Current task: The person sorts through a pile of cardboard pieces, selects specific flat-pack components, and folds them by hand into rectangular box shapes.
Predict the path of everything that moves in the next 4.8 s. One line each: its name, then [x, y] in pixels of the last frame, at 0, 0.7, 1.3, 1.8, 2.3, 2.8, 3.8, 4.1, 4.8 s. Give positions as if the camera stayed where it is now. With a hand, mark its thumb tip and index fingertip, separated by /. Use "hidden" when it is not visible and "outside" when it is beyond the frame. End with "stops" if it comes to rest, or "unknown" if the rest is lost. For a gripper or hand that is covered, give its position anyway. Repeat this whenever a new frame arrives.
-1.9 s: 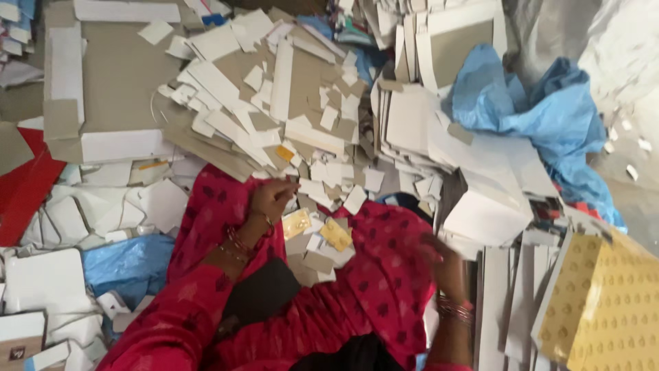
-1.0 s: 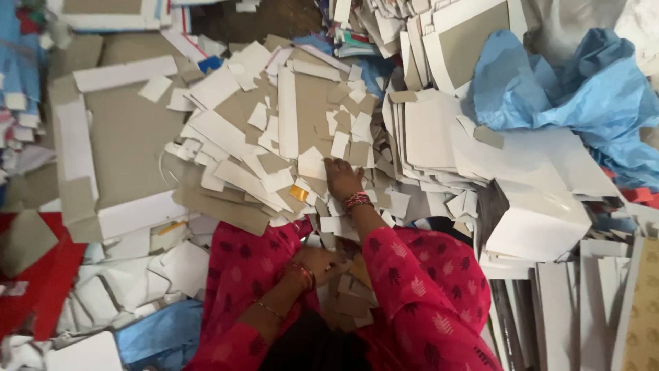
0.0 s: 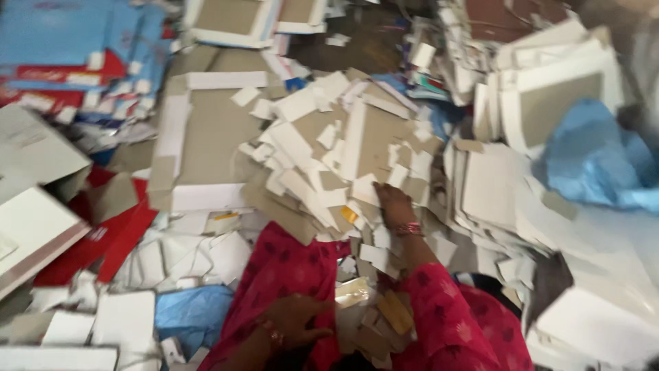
Vivah box printed with a woman in a sari: [383, 149] [396, 185] [376, 190] [338, 181] [351, 192] [396, 196] [391, 209] [393, 210] [400, 200]
left hand: [329, 333]/[331, 306] [347, 224]/[362, 224] [344, 229]/[350, 213] [315, 222]/[329, 216] [330, 238]/[328, 222] [349, 253]/[351, 240] [346, 249]/[354, 244] [349, 268]/[361, 243] [344, 249]/[344, 238]
right hand: [385, 206]/[374, 183] [408, 246]/[417, 235] [431, 258]/[434, 243] [393, 254]/[400, 243] [401, 251]/[389, 241] [408, 271]/[410, 265] [448, 257]/[430, 250] [417, 261]/[417, 253] [473, 275]/[465, 240]

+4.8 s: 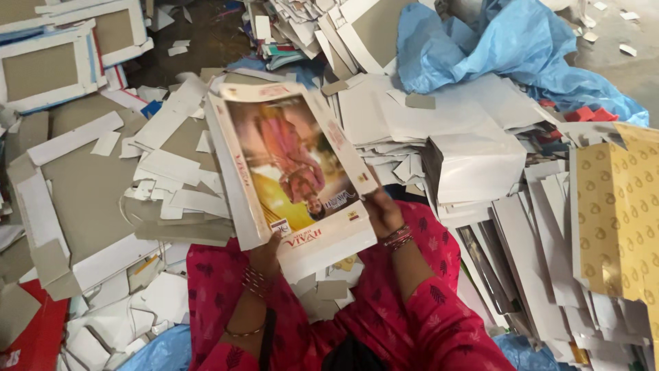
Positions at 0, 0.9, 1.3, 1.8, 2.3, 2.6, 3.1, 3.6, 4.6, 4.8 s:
Vivah box printed with a woman in a sari: [291, 167] [353, 187] [324, 173] [339, 141] [346, 180] [338, 175] [332, 178] [334, 172] [330, 170] [329, 168]
left hand: [275, 234]/[272, 226] [304, 249]/[306, 235] [309, 232]/[311, 234] [255, 230]/[268, 218] [300, 253]/[283, 228] [293, 251]/[277, 223] [319, 253]/[310, 227] [340, 271]/[329, 234] [329, 257]/[338, 250] [327, 254]/[334, 249]
right hand: [381, 197]/[367, 172] [467, 120]/[416, 120] [373, 190]/[349, 125] [322, 229]/[315, 236] [387, 216]/[407, 192] [373, 238]/[373, 219] [354, 238]/[351, 238] [342, 245]/[344, 240] [334, 243]/[332, 234] [336, 237]/[339, 230]

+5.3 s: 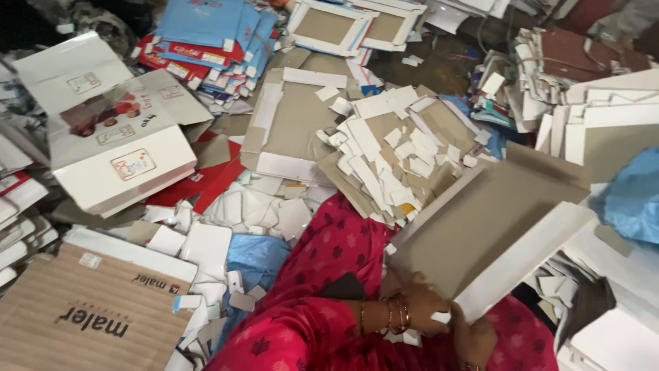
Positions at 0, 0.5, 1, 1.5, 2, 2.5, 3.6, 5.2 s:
Vivah box printed with a woman in a sari: [484, 232] [497, 240] [496, 259] [494, 249] [489, 238] [482, 240] [514, 240] [485, 251]
left hand: [442, 330]/[444, 316] [449, 337]/[444, 336] [460, 346]/[442, 338] [461, 340]/[460, 340] [449, 326]/[436, 323] [456, 315]/[455, 318] [444, 306]/[439, 282] [423, 298]/[426, 281]
right hand: [454, 306]/[465, 316] [460, 315]/[471, 335] [475, 324]/[467, 326] [460, 333]/[458, 327] [458, 315]/[460, 299] [453, 308]/[456, 311] [503, 319]/[504, 311] [541, 331]/[548, 332]

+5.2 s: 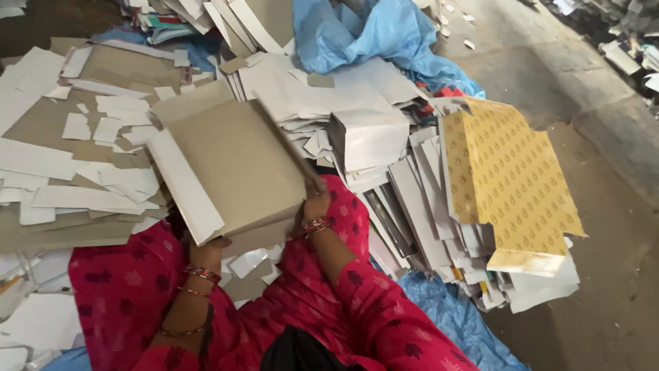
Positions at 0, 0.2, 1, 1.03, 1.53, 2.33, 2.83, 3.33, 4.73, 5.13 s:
Vivah box printed with a woman in a sari: [235, 165] [238, 158] [223, 159] [223, 160] [242, 107] [596, 109] [518, 152] [509, 156] hidden [438, 146]
left hand: [230, 243]/[221, 228] [219, 234]/[208, 223] [166, 231]/[173, 222] [167, 232]/[174, 222] [167, 235]/[177, 224] [190, 224]/[194, 222] [195, 237]/[191, 228] [199, 223]/[200, 217] [177, 222]/[168, 214] [185, 222]/[186, 216]
right hand: [308, 183]/[312, 179] [311, 181]/[302, 187] [316, 182]/[300, 181] [317, 183]/[301, 181] [349, 181]/[331, 176] [560, 164]/[557, 141] [453, 197]/[470, 178] [457, 223]/[455, 197] [180, 173]/[179, 155] [226, 188]/[230, 169]

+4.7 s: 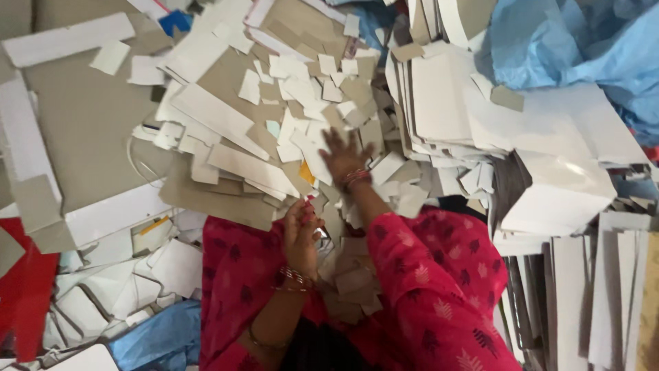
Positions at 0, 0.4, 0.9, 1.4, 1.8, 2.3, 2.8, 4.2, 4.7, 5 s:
stack of flat grey box blanks with white flaps: [232, 98] [232, 98] [232, 98] [232, 98] [238, 98] [239, 115] [248, 103] [234, 161] [331, 102] [362, 161]
single grey box blank with white flaps: hidden hidden hidden hidden hidden hidden hidden [240, 145] [305, 133] [350, 124]
loose pile of grey box blanks with long white flaps: hidden hidden hidden hidden hidden [206, 219] [206, 219] [190, 173] [235, 158] [235, 158]
left hand: [312, 218]/[303, 201] [318, 218]/[318, 208] [331, 217]/[317, 203] [301, 218]/[295, 204] [324, 220]/[310, 205] [322, 215]/[327, 213] [337, 222]/[343, 215] [370, 259]/[373, 237] [369, 252]/[367, 237] [318, 216]/[326, 208]
right hand: [319, 153]/[323, 131] [356, 182]/[365, 161] [299, 189]/[293, 165] [230, 149]/[225, 113] [258, 165]/[243, 127] [259, 186]/[234, 151] [289, 162]/[269, 150] [295, 229]/[273, 197] [395, 153]/[396, 153] [414, 237]/[411, 216]

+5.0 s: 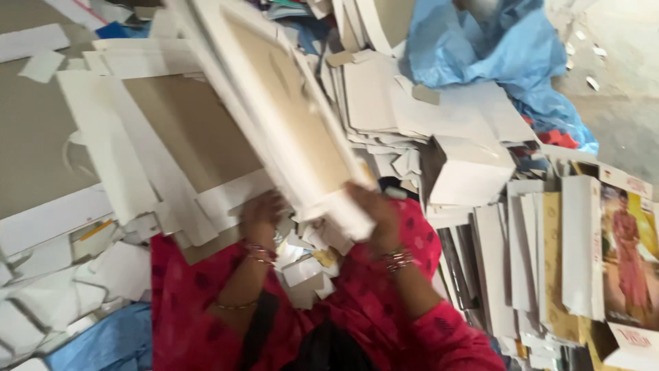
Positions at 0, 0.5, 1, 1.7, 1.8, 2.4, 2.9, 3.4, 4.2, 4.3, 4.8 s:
stack of flat grey box blanks with white flaps: [283, 108] [305, 174] [285, 173] [285, 173] [285, 173] [285, 173] [285, 173] [285, 173] hidden hidden hidden
single grey box blank with white flaps: [288, 105] [289, 171] [285, 141] [308, 161] [307, 159] [300, 161] [274, 159] [330, 154] [257, 168] [252, 174] [242, 152]
left hand: [269, 204]/[277, 197] [257, 204]/[251, 187] [279, 208]/[275, 195] [295, 210]/[287, 198] [294, 209]/[284, 197] [290, 206]/[281, 195] [246, 196]/[236, 191] [343, 266]/[357, 251] [329, 253]/[318, 214] [324, 247]/[313, 211] [296, 221]/[285, 199]
right hand: [352, 206]/[348, 188] [317, 249]/[307, 209] [318, 227]/[310, 209] [325, 215]/[331, 188] [323, 219]/[327, 190] [325, 213]/[333, 206] [327, 233]/[324, 220] [344, 203]/[343, 199] [328, 212]/[331, 195] [318, 219]/[320, 202] [310, 221]/[308, 214]

